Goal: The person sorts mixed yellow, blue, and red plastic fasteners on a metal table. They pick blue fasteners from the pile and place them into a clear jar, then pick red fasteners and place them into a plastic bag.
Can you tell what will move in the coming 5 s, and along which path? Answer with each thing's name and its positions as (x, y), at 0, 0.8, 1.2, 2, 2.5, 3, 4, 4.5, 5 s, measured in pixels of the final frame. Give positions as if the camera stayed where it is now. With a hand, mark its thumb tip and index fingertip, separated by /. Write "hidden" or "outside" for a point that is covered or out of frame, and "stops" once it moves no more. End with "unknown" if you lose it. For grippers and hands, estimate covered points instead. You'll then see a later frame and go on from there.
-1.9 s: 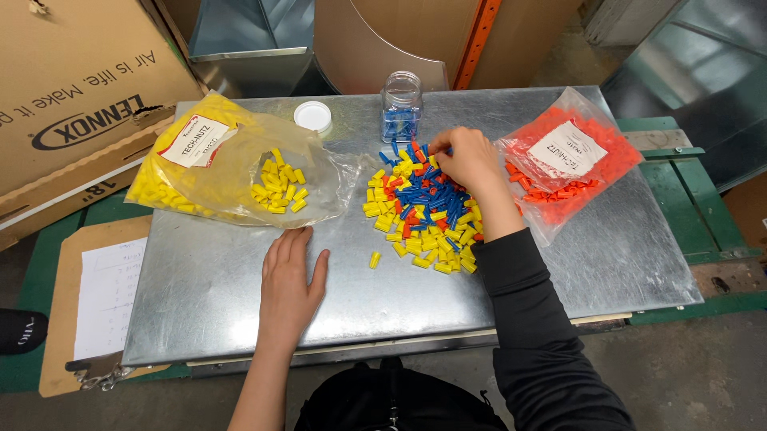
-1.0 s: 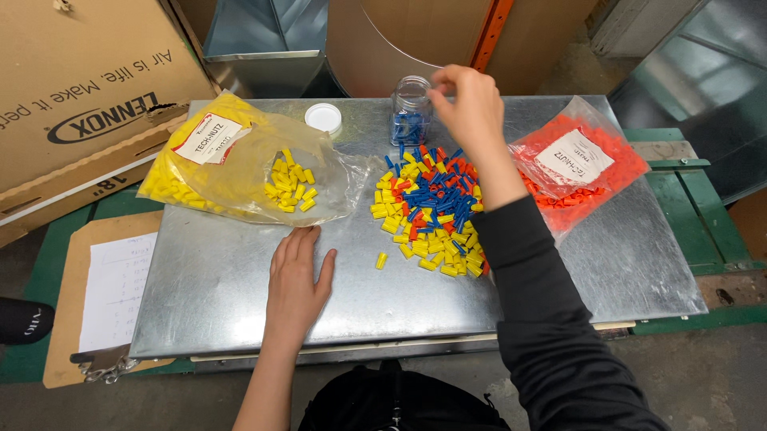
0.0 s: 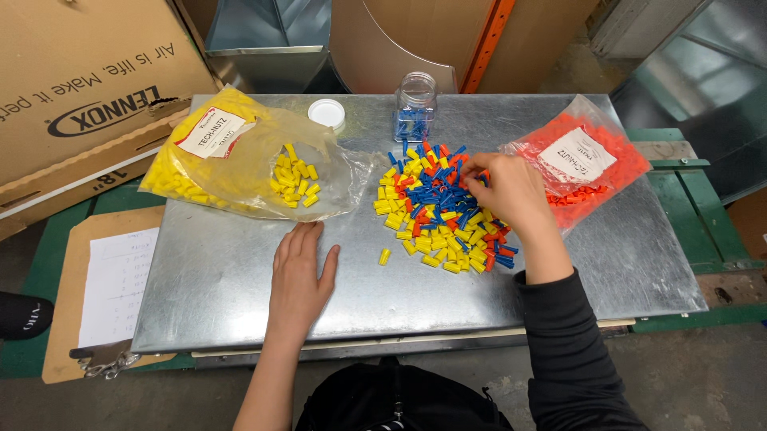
blue plastic fastener: (461, 182) (415, 89) hidden hidden hidden hidden hidden hidden hidden
blue plastic fastener: hidden hidden (451, 190) (455, 127) hidden hidden hidden hidden hidden
right hand: (469, 181)/(464, 174) (425, 88)/(425, 84) (453, 195)/(448, 186) (460, 140)/(454, 132) (445, 166)/(441, 160) (441, 213)/(436, 203) (437, 188)/(431, 178) (435, 169)/(433, 161) (440, 112)/(433, 115)

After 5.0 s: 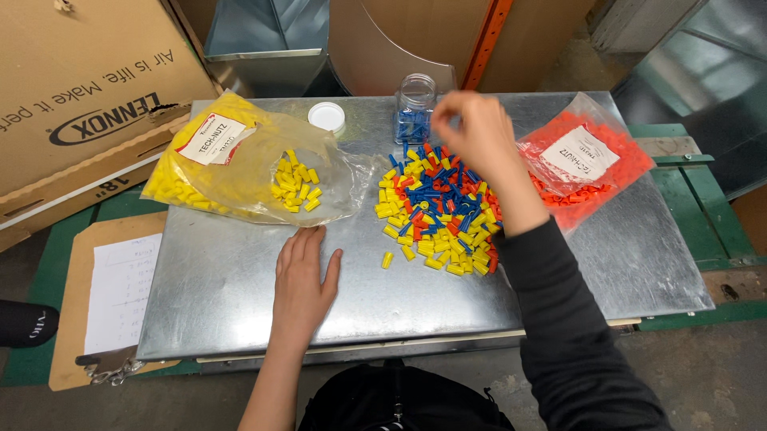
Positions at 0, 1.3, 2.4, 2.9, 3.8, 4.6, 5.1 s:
blue plastic fastener: hidden hidden (473, 207) (430, 73) hidden hidden hidden
right hand: (440, 114)/(432, 118) (461, 114)/(457, 100) (486, 210)/(479, 200) (440, 68)/(435, 65) (454, 173)/(438, 167) (430, 99)/(432, 79) (454, 210)/(448, 196)

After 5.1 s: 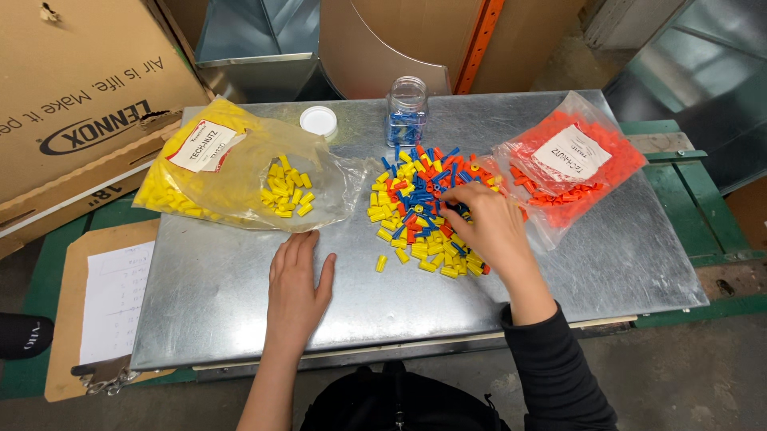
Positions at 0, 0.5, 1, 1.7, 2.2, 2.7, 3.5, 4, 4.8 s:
blue plastic fastener: hidden (425, 206) (421, 84) hidden hidden hidden hidden hidden hidden
yellow plastic fastener: hidden hidden hidden hidden hidden (376, 188) (329, 179) hidden hidden
yellow plastic fastener: hidden hidden hidden hidden hidden hidden hidden (438, 161) (399, 116)
right hand: (447, 213)/(441, 199) (425, 210)/(420, 200) (429, 85)/(425, 79) (414, 180)/(405, 168) (366, 172)/(365, 161) (384, 191)/(380, 187) (338, 188)/(341, 181) (443, 164)/(438, 158) (419, 87)/(419, 79)

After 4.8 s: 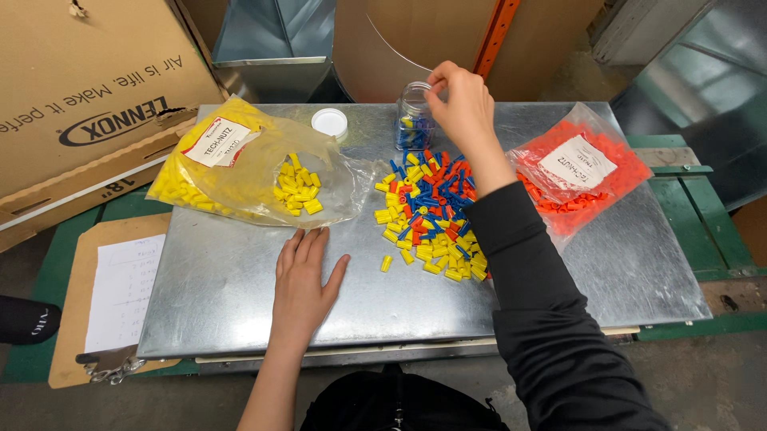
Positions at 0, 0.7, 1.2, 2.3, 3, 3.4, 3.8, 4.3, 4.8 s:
clear plastic jar: (415, 117) (415, 117) (415, 117) (424, 142) (431, 132) (421, 149) (419, 164) (399, 173) (402, 174)
left hand: (345, 260)/(327, 229) (344, 259)/(327, 230) (343, 261)/(326, 230) (347, 261)/(326, 235) (348, 261)/(327, 236) (348, 262)/(333, 238) (348, 260)/(333, 238) (371, 175)/(382, 176) (387, 172)/(378, 168)
right hand: (430, 94)/(431, 85) (435, 95)/(426, 109) (422, 89)/(421, 88) (445, 157)/(439, 154) (459, 150)/(448, 134) (433, 160)/(438, 157) (440, 164)/(433, 169) (434, 174)/(407, 178) (410, 192)/(412, 187)

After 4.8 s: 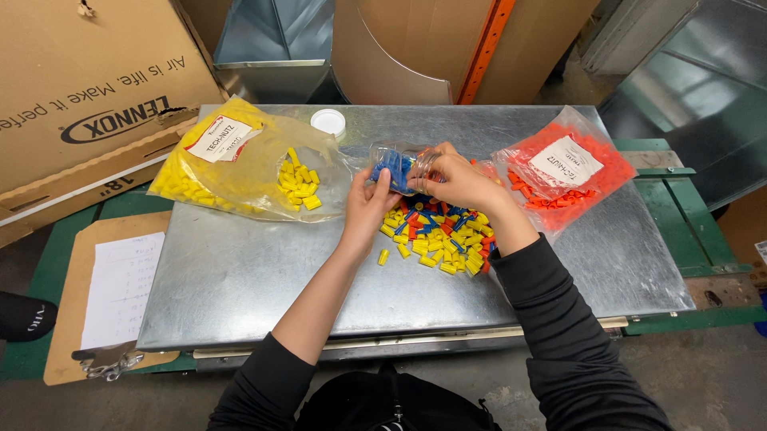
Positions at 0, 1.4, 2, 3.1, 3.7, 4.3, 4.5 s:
clear plastic jar: (401, 170) (403, 158) (416, 140) (410, 116) stops
yellow plastic fastener: hidden (409, 153) (432, 131) (463, 193) (331, 186) hidden hidden
left hand: (387, 167)/(378, 166) (395, 161)/(388, 162) (418, 167)/(409, 118) (414, 125)/(397, 100) (368, 244)/(369, 225) (363, 250)/(352, 228) (362, 250)/(350, 227)
right hand: (408, 187)/(411, 183) (409, 162)/(413, 156) (441, 134)/(440, 131) (469, 202)/(468, 194) (341, 192)/(342, 181) (434, 204)/(429, 196) (434, 207)/(431, 199)

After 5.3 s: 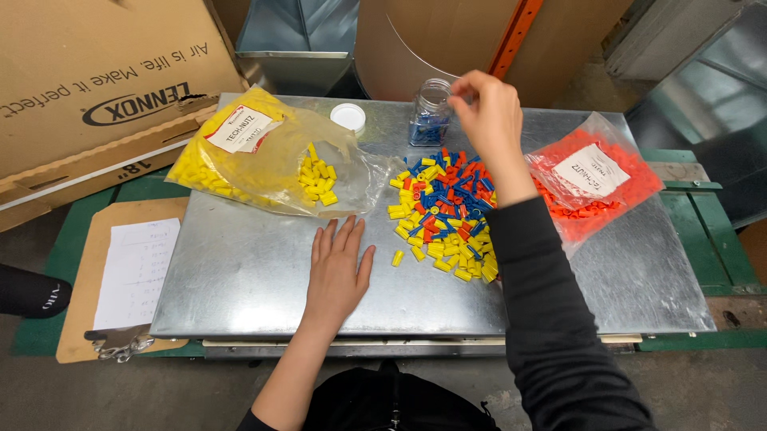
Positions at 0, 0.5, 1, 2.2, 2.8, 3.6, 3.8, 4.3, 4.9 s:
blue plastic fastener: hidden (444, 202) (448, 91) hidden hidden hidden hidden hidden hidden
red plastic fastener: hidden hidden hidden hidden (477, 165) (595, 205) hidden hidden hidden
right hand: (448, 101)/(455, 94) (447, 207)/(446, 199) (460, 92)/(453, 86) (504, 197)/(500, 191) (484, 170)/(476, 165) (594, 214)/(605, 213) (554, 222)/(558, 215) (515, 212)/(523, 209) (505, 220)/(507, 200)

